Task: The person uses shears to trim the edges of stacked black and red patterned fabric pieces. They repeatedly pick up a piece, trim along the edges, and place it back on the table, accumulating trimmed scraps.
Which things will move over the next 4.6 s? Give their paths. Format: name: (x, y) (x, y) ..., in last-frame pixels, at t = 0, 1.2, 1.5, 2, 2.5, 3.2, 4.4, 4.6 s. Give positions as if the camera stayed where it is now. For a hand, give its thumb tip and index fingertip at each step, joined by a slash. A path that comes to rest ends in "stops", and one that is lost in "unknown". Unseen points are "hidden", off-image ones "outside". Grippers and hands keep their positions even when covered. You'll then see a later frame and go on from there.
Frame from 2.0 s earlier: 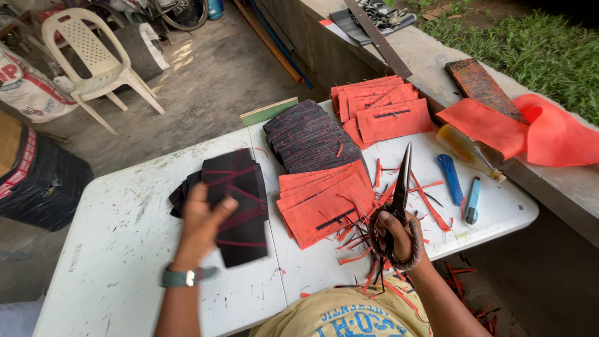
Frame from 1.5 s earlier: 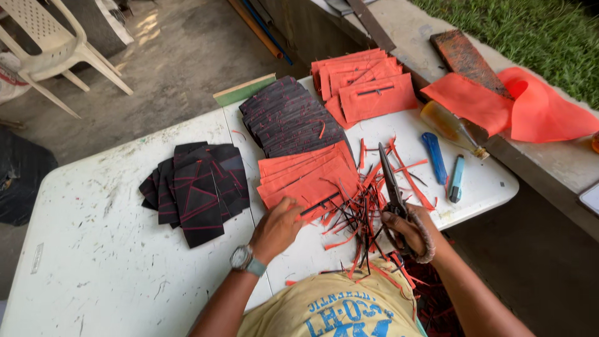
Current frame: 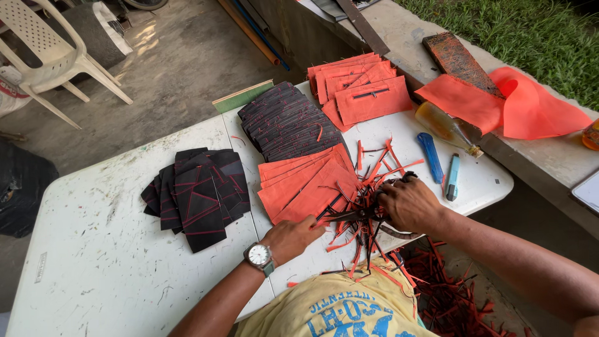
large metal shears with wrapped handle: (370, 213) (359, 216) (389, 203) (419, 188) (402, 190) (380, 197) (319, 208) (318, 203)
black red-stitched panel with orange zippered back: (316, 198) (322, 198) (316, 199) (338, 192) (363, 204) (353, 224) (241, 180) (240, 182)
left hand: (304, 235)/(317, 231) (310, 220)/(307, 222) (324, 244)/(308, 237) (300, 203)/(302, 193) (308, 237)/(303, 225) (353, 259)/(363, 218) (290, 175)/(282, 160) (291, 176)/(283, 158)
right hand: (382, 207)/(387, 199) (371, 207)/(368, 198) (405, 203)/(404, 198) (400, 205)/(405, 205) (379, 224)/(367, 195) (374, 233)/(358, 206) (309, 223)/(312, 209) (308, 221)/(312, 207)

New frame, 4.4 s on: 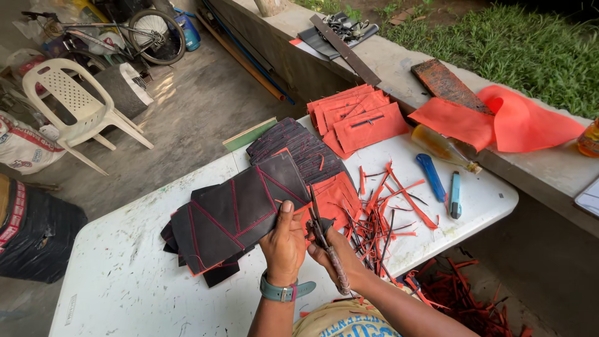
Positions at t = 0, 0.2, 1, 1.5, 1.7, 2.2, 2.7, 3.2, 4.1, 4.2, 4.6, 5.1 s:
large metal shears with wrapped handle: (321, 234) (319, 229) (322, 233) (329, 231) (331, 227) (334, 229) (332, 248) (327, 242) (328, 254) (327, 251) (333, 252) (333, 258)
black red-stitched panel with orange zippered back: (241, 212) (241, 213) (252, 206) (259, 225) (263, 229) (263, 222) (231, 190) (241, 194) (255, 195) (251, 192) (267, 205) (268, 210)
left hand: (288, 204)/(280, 190) (288, 205)/(281, 188) (279, 202)/(274, 194) (295, 219)/(285, 201) (299, 224)/(295, 207) (301, 226)/(294, 210) (253, 221)/(250, 199) (266, 219)/(263, 208) (264, 211)/(260, 194) (262, 208)/(256, 191) (277, 221)/(270, 198) (278, 225)/(273, 204)
right hand: (311, 249)/(314, 235) (311, 247)/(314, 233) (312, 245)/(316, 252) (317, 240)/(318, 246) (318, 239)/(319, 240) (320, 236)/(323, 249) (328, 270)/(321, 258) (321, 264)/(318, 251) (322, 267)/(326, 273) (321, 269)/(325, 272) (326, 269)/(326, 265) (323, 269)/(327, 273)

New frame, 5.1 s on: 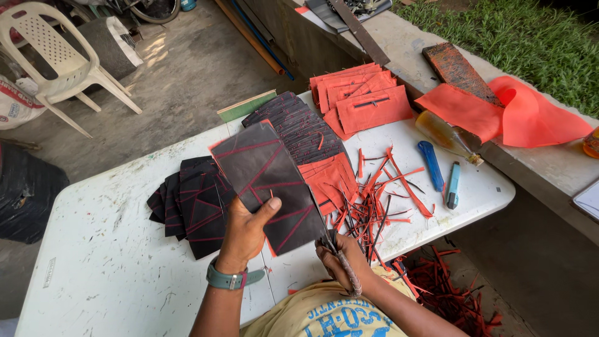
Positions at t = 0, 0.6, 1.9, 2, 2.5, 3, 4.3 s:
large metal shears with wrapped handle: (329, 240) (334, 233) (341, 240) (340, 241) (340, 228) (342, 223) (322, 216)
black red-stitched panel with orange zippered back: (269, 187) (285, 205) (304, 235) (303, 236) (311, 251) (301, 251) (241, 203)
left hand: (279, 203)/(274, 181) (293, 218)/(291, 200) (292, 214)/(289, 197) (292, 213)/(289, 196) (302, 223)/(299, 202) (300, 223)/(300, 197) (292, 198)/(291, 185)
right hand: (319, 250)/(323, 254) (322, 251)/(319, 240) (320, 248)/(316, 236) (316, 253)/(315, 239) (316, 248)/(315, 227) (332, 238)/(332, 245) (314, 238)/(314, 228)

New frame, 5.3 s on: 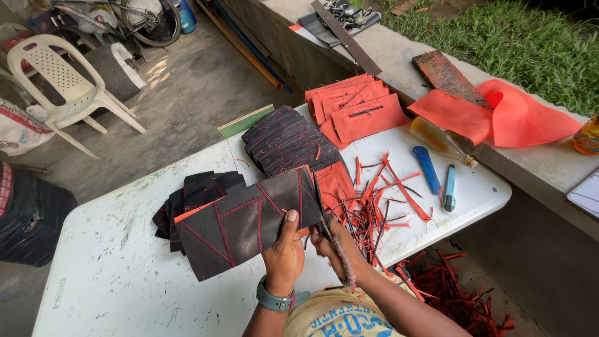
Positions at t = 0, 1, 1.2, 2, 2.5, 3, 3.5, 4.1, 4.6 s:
large metal shears with wrapped handle: (325, 226) (347, 212) (353, 206) (324, 247) (322, 239) (324, 244) (325, 239) (325, 243) (325, 233)
black red-stitched panel with orange zippered back: (249, 223) (257, 214) (281, 209) (223, 178) (241, 185) (248, 188) (262, 200) (272, 210) (284, 222)
left hand: (291, 215)/(289, 203) (294, 228)/(289, 207) (298, 239)/(299, 221) (252, 201)/(250, 188) (269, 211)/(269, 214) (271, 213)/(270, 202) (283, 226)/(282, 212) (273, 219)/(258, 186) (286, 228)/(269, 195)
right hand: (315, 238)/(318, 240) (329, 226)/(332, 230) (320, 230)/(331, 220) (328, 276)/(318, 268) (319, 259)/(317, 254) (319, 264)/(320, 264) (320, 262)/(314, 252) (314, 262)/(306, 249) (313, 245)/(304, 232)

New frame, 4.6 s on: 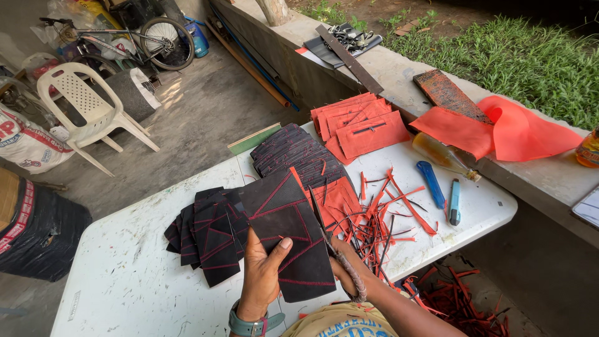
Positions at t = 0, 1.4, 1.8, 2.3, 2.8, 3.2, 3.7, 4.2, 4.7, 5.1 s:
large metal shears with wrapped handle: (329, 245) (336, 238) (343, 229) (398, 201) (379, 220) (345, 245) (343, 235) (389, 216) (402, 218) (400, 220)
black red-stitched panel with orange zippered back: (288, 234) (301, 253) (304, 254) (353, 221) (312, 233) (309, 235) (312, 253) (342, 268) (249, 265) (243, 258)
left hand: (290, 240)/(273, 208) (301, 256)/(291, 222) (304, 256)/(294, 222) (321, 297)/(324, 285) (309, 224)/(301, 200) (302, 225)/(291, 196) (310, 238)/(294, 207) (333, 269)/(333, 243) (228, 262)/(249, 239) (228, 261)/(243, 240)
right hand: (317, 257)/(309, 245) (320, 249)/(320, 250) (333, 242)/(336, 253) (371, 226)/(370, 211) (356, 239)/(356, 236) (337, 267)/(327, 251) (332, 250)/(320, 230) (379, 221)/(369, 229) (390, 221)/(390, 228) (387, 225)/(387, 232)

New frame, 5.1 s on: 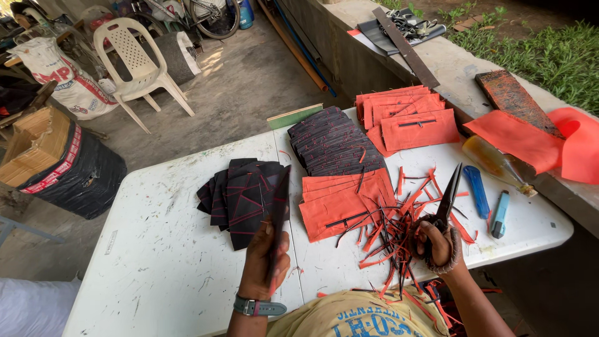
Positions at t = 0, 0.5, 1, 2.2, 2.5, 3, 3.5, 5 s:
large metal shears with wrapped handle: (440, 221) (438, 224) (438, 212) (436, 262) (436, 263) (431, 261) (419, 265) (420, 256)
black red-stitched panel with orange zippered back: (277, 227) (245, 210) stops
orange-backed fabric panel with zipper: (343, 211) (343, 211) (350, 213) (360, 226) (364, 228) stops
left hand: (266, 227)/(282, 210) (248, 211)/(229, 194) (340, 255)/(330, 238) (354, 252)/(364, 246) (354, 254)/(355, 253) (364, 261)/(364, 259) (357, 262)/(355, 258) (361, 253)/(357, 250)
right hand: (425, 223)/(423, 231) (422, 224)/(422, 236) (424, 215)/(431, 230) (450, 271)/(460, 266) (451, 272)/(459, 265) (447, 271)/(459, 266) (435, 269)/(446, 263) (439, 257)/(445, 248)

